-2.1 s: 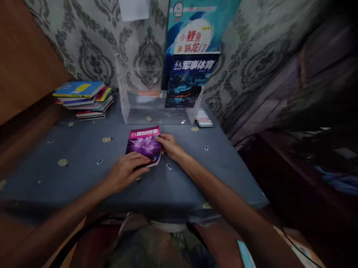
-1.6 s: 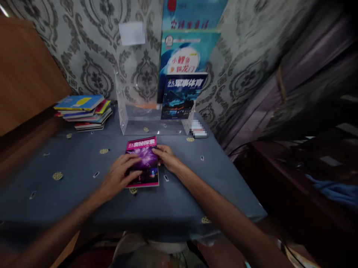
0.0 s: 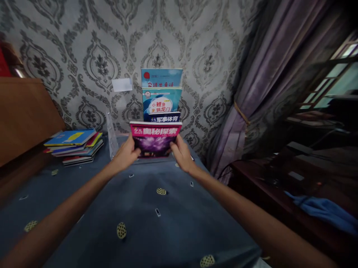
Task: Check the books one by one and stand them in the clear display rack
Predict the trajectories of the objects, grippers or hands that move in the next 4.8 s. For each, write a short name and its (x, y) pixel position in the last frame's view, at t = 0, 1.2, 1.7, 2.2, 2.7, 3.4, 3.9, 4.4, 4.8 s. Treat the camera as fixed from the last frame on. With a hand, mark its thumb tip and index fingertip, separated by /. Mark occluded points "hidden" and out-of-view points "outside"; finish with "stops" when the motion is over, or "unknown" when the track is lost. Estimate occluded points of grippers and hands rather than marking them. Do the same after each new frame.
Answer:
magenta book with purple starburst cover: (155, 141) (165, 130) stops
left hand: (138, 149)/(141, 139) (153, 132)/(152, 129) (151, 131)/(152, 130) (151, 127)/(148, 124) (152, 128)/(149, 126) (151, 129)/(149, 127) (151, 131)/(150, 128) (152, 134)/(150, 131) (152, 134)/(150, 131)
right hand: (171, 142)/(166, 138) (178, 133)/(176, 127) (177, 131)/(174, 129) (176, 129)/(174, 127) (177, 127)/(175, 126) (176, 128)/(176, 128) (176, 128)/(176, 127) (178, 131)/(177, 128) (177, 133)/(175, 130)

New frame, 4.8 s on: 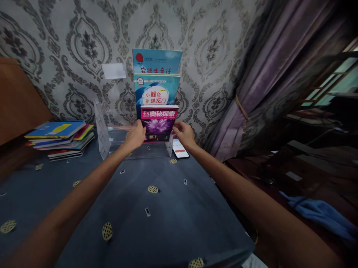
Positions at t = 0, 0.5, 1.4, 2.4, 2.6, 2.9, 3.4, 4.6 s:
blue book with yellow heart cover: (57, 130) (57, 130) (53, 130) (74, 189) (77, 196) (104, 210) (127, 206) (127, 206)
left hand: (144, 128)/(143, 125) (144, 130)/(143, 126) (72, 136)/(67, 135) (65, 195)/(63, 182) (68, 203)/(70, 186) (94, 216)/(99, 194) (139, 130)/(137, 125) (143, 123)/(142, 127)
right hand: (172, 127)/(170, 124) (171, 130)/(172, 124) (142, 177)/(143, 177) (142, 179)/(142, 178) (144, 178)/(143, 177) (154, 164)/(154, 161) (172, 123)/(172, 118) (172, 118)/(172, 116)

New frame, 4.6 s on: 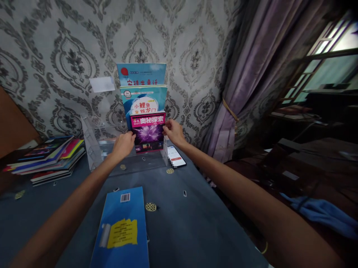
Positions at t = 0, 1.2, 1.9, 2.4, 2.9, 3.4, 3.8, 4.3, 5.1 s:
left hand: (134, 135)/(134, 139) (135, 138)/(133, 139) (135, 140)/(134, 141) (134, 141)/(133, 142) (135, 144)/(133, 142) stops
right hand: (163, 127)/(163, 126) (165, 130)/(163, 125) (165, 134)/(163, 129) (165, 132)/(160, 127) (165, 132)/(160, 128) (163, 134)/(160, 135) (164, 135)/(159, 134) (151, 168)/(147, 164) (135, 193)/(130, 188)

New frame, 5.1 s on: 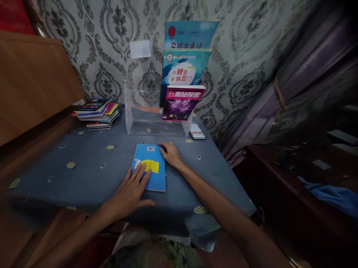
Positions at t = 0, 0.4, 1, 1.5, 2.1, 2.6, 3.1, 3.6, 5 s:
blue book with yellow heart cover: (149, 167) (149, 179) (144, 193) (143, 157) (150, 141) (153, 157) stops
left hand: (154, 203)/(151, 172) (138, 202)/(152, 185) (128, 214)/(143, 201) (119, 147)/(121, 138) (134, 141)/(139, 138) (136, 163)/(145, 157) (134, 149)/(139, 146) (138, 148)/(141, 145) (156, 144)/(161, 143)
right hand: (160, 148)/(155, 144) (158, 157)/(152, 154) (165, 207)/(156, 175) (160, 169)/(157, 171) (162, 150)/(160, 151) (166, 151)/(158, 146) (161, 149)/(156, 147) (162, 148)/(160, 143) (163, 149)/(160, 138)

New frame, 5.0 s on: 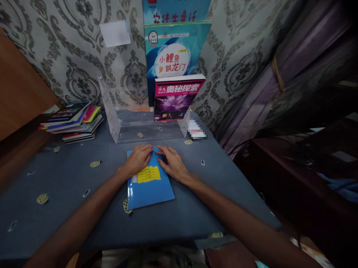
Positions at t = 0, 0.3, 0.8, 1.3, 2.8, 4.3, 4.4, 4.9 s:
blue book with yellow heart cover: (148, 175) (148, 175) (148, 175) (148, 175) (146, 175) (148, 175) (147, 176) (147, 213)
left hand: (149, 154)/(155, 151) (149, 154)/(155, 151) (148, 155)/(156, 150) (148, 155)/(155, 150) (114, 208)/(130, 202) (146, 207)/(153, 183) (142, 216)/(147, 183) (121, 248)/(143, 235)
right hand: (159, 159)/(154, 147) (157, 156)/(153, 145) (156, 157)/(151, 147) (160, 168)/(152, 158) (179, 217)/(164, 198) (172, 213)/(161, 190) (169, 217)/(159, 188) (177, 259)/(162, 246)

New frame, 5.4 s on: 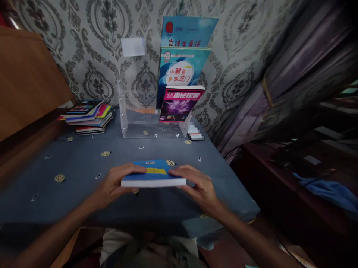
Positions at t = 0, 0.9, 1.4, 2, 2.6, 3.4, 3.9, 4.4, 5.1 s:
blue book with yellow heart cover: (153, 173) (148, 163) stops
left hand: (138, 187)/(146, 173) (138, 157)/(130, 160) (138, 156)/(138, 147) (149, 153)/(150, 145) (152, 148)/(160, 143) (152, 148)/(160, 144) (152, 148)/(159, 144) (156, 148)/(160, 144) (158, 151)/(162, 148)
right hand: (176, 185)/(168, 171) (162, 160)/(164, 163) (159, 154)/(157, 147) (160, 154)/(157, 147) (160, 153)/(156, 146) (160, 151)/(154, 147) (159, 150)/(156, 143) (161, 150)/(161, 136) (160, 152)/(158, 139)

